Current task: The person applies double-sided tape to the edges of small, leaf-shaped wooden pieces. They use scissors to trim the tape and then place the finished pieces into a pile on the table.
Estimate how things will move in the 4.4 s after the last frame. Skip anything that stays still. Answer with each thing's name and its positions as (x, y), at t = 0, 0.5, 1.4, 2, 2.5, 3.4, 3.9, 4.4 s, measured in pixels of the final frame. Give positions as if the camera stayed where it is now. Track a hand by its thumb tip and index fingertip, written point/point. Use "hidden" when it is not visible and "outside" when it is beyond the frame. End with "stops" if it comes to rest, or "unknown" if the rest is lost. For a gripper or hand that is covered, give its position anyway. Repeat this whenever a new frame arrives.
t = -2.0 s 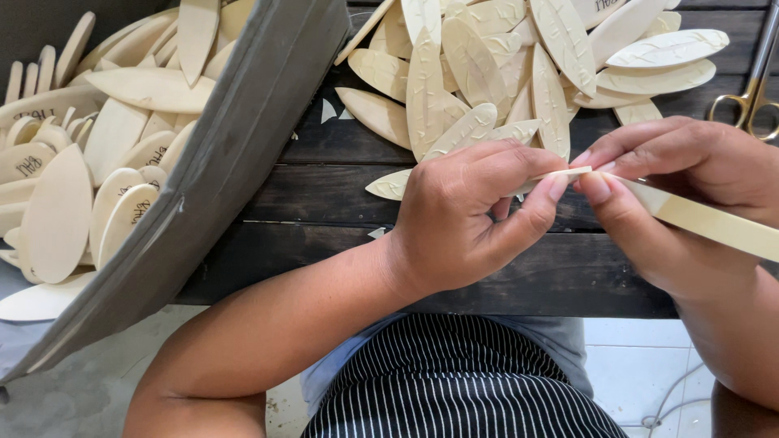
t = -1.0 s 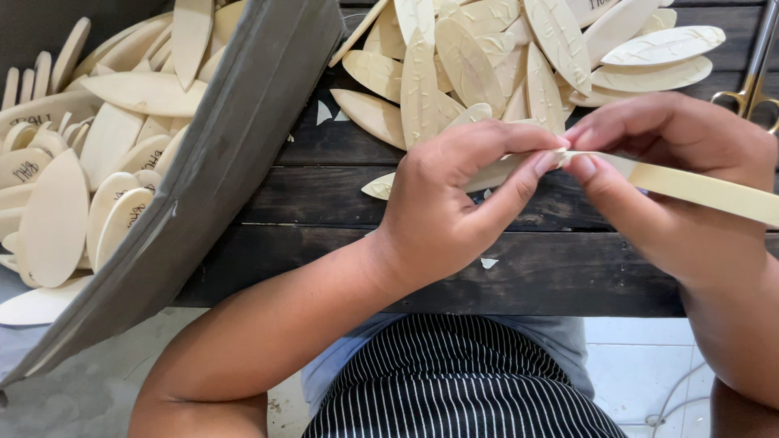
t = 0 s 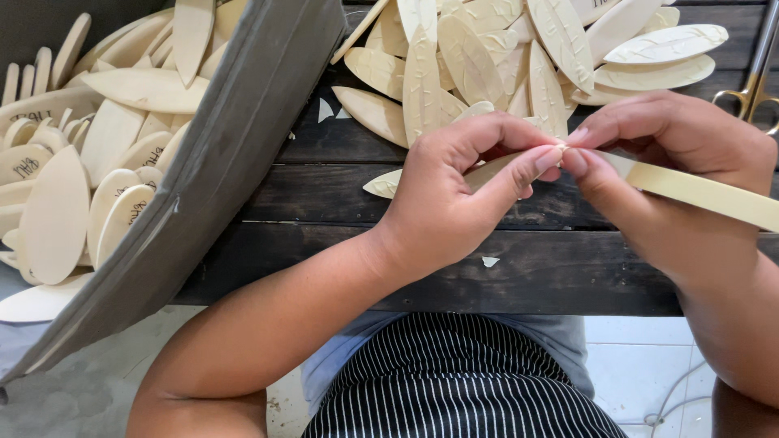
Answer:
roll of cream tape: (706, 196) (694, 204) (680, 207) (607, 213) (598, 202) (659, 179) (654, 172) (671, 184)
leaf-shaped wooden piece: (493, 173) (493, 173) (491, 141) (465, 159) (501, 157) (500, 128) (470, 118) (483, 122)
left hand: (550, 159)/(559, 152) (549, 156)/(547, 158) (499, 99)/(525, 84) (490, 99)/(484, 110) (503, 113)/(530, 89) (567, 183)/(550, 150) (537, 136)/(506, 145) (540, 148)/(526, 151)
right hand: (567, 149)/(586, 137) (556, 154)/(576, 148) (556, 163)/(559, 155) (493, 218)/(474, 219) (506, 198)/(492, 205) (633, 124)/(575, 128) (571, 123)/(558, 106) (546, 134)/(559, 125)

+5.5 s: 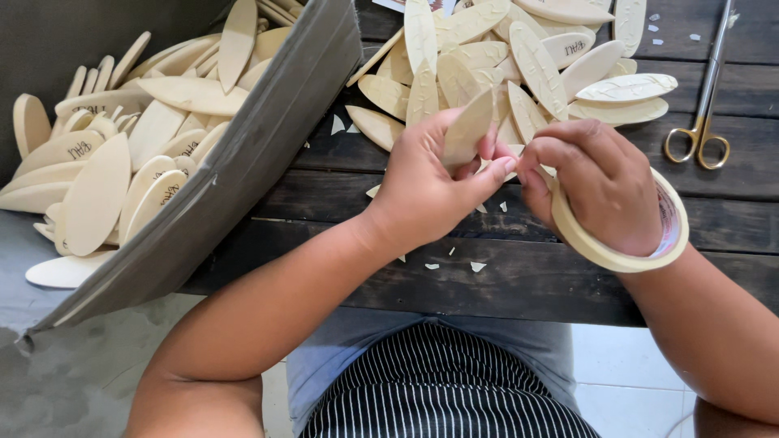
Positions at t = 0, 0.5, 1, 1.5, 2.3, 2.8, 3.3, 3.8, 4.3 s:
roll of cream tape: (620, 219) (631, 198) (627, 215) (638, 194) (621, 204) (641, 183) (660, 148) (673, 142) (667, 134)
leaf-shaped wooden piece: (469, 129) (459, 122) (454, 113) (477, 141) (466, 132) (449, 107) (497, 162) (481, 142) (462, 135)
leaf-shaped wooden piece: hidden hidden hidden hidden hidden hidden (477, 176) (466, 152) (454, 140)
left hand: (514, 163)/(483, 165) (512, 150)/(479, 154) (513, 148)/(484, 147) (523, 174)/(491, 174) (517, 155)/(490, 168) (483, 126)/(476, 135) (489, 197)/(490, 169) (485, 168)/(482, 166) (489, 162)/(490, 167)
right hand: (525, 158)/(534, 157) (526, 155)/(539, 144) (526, 155)/(538, 157) (561, 140)/(558, 139) (529, 155)/(532, 159) (558, 124)/(548, 125) (599, 76)/(580, 87) (621, 64)/(597, 74) (626, 78)/(596, 101)

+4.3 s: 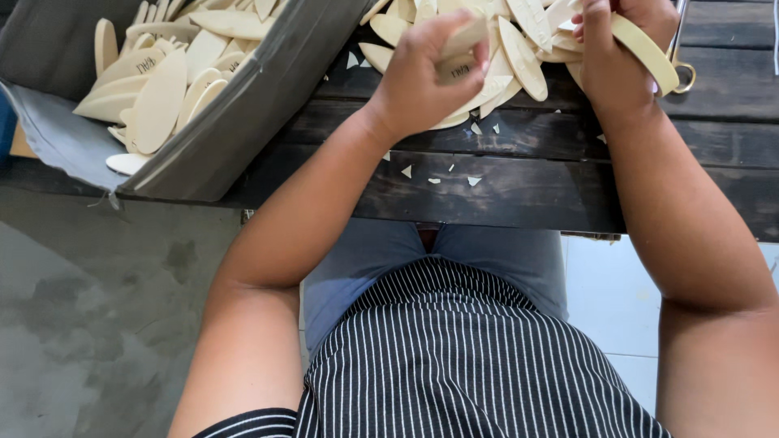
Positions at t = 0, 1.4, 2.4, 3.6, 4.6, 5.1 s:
roll of cream tape: (640, 51) (641, 52) (637, 52) (620, 70) (652, 74) (660, 85)
leaf-shaped wooden piece: (463, 36) outside (305, 136) (470, 18) (536, 36) (543, 43)
leaf-shaped wooden piece: (458, 71) (482, 25) (516, 111) stops
left hand: (485, 63)/(486, 63) outside (330, 125)/(326, 141) (518, 24)/(500, 18) (510, 26)/(531, 13) (528, 53)/(549, 26)
right hand: (604, 2)/(580, 28) outside outside (538, 41)/(540, 35) (551, 42)/(560, 43) (548, 50)/(560, 54)

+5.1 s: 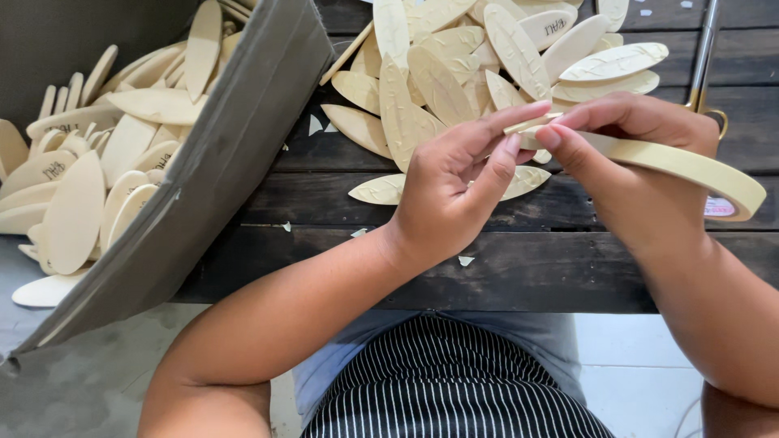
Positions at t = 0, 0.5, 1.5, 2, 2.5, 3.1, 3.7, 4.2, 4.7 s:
roll of cream tape: (689, 179) (687, 180) (676, 181) (660, 184) (703, 172) (701, 181) (712, 171) (699, 182) (695, 182)
leaf-shaped wooden piece: (536, 123) (536, 127) (535, 127) (532, 134) (546, 112) (556, 119) (557, 109) (557, 117) (557, 116)
left hand: (517, 146)/(543, 111) (519, 146)/(546, 111) (520, 147)/(546, 112) (528, 147)/(540, 121) (509, 132)/(527, 101) (534, 154)/(544, 108) (519, 142)/(526, 96) (525, 141)/(546, 108) (526, 142)/(548, 108)
right hand: (543, 123)/(558, 127) (539, 124)/(558, 128) (542, 117)/(559, 127) (536, 120)/(553, 130) (556, 127)/(577, 113) (552, 119)/(571, 121) (567, 124)/(585, 124) (548, 121)/(570, 125) (551, 113)/(572, 125)

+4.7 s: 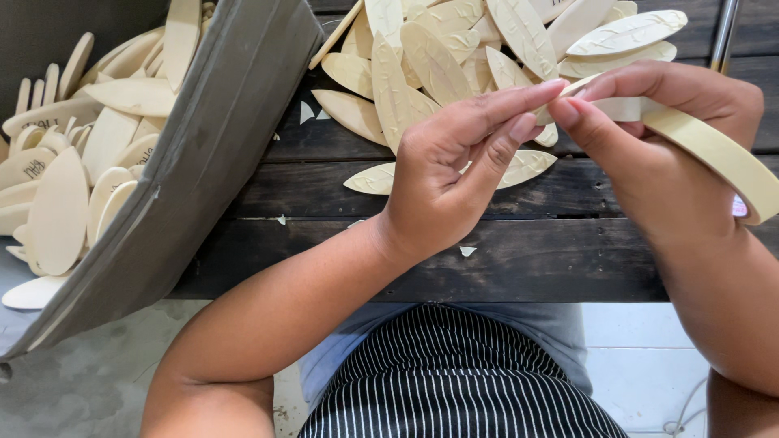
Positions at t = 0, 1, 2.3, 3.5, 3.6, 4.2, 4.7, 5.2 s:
roll of cream tape: (714, 164) (683, 163) (685, 183) (633, 180) (630, 179) (623, 177) (651, 178) (641, 221)
leaf-shaped wooden piece: (562, 96) (572, 85) (504, 124) (489, 111) (488, 110) (487, 109) (481, 128) (482, 144)
left hand: (528, 126)/(552, 88) (535, 128)/(548, 90) (442, 159)/(449, 137) (440, 165)/(445, 140) (440, 165)/(445, 140) (438, 165)/(443, 140) (451, 174)/(442, 161) (457, 164)/(478, 139)
right hand: (557, 92)/(579, 104) (547, 96)/(565, 101) (499, 141)/(551, 148) (470, 134)/(532, 163) (471, 132)/(535, 163) (471, 122)/(530, 150) (484, 131)/(531, 98) (480, 147)/(521, 119)

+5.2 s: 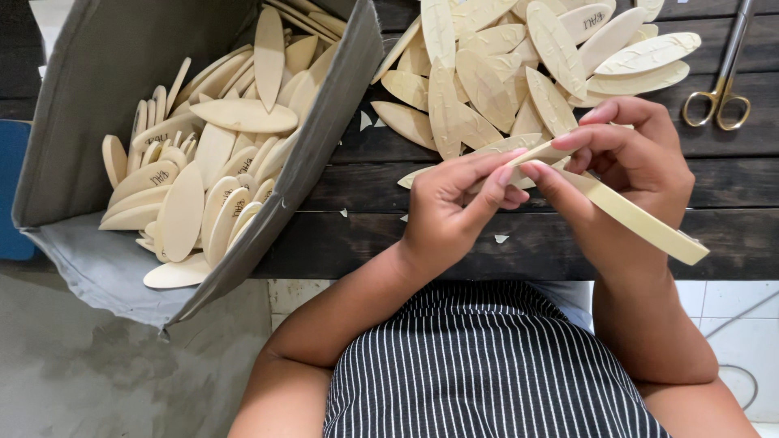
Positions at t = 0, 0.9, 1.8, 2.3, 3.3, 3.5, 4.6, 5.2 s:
roll of cream tape: (645, 223) (665, 213) (650, 215) (644, 209) (657, 209) (665, 208) (650, 207) (647, 206)
leaf-shaped wooden piece: (526, 159) (528, 156) (530, 156) (529, 158) (518, 175) (523, 176) (512, 169) (512, 170)
left hand: (507, 176)/(523, 155) (505, 175)/(509, 149) (506, 178)/(510, 153) (506, 179)/(510, 157) (513, 182)/(503, 170) (519, 188)/(506, 173) (506, 179)/(509, 160) (507, 180)/(511, 161)
right hand: (523, 160)/(558, 141) (554, 161)/(573, 163) (555, 149)/(573, 159) (550, 143)/(571, 153) (540, 156)/(558, 151) (544, 158)/(564, 151) (553, 151)/(568, 163) (551, 149)/(570, 162)

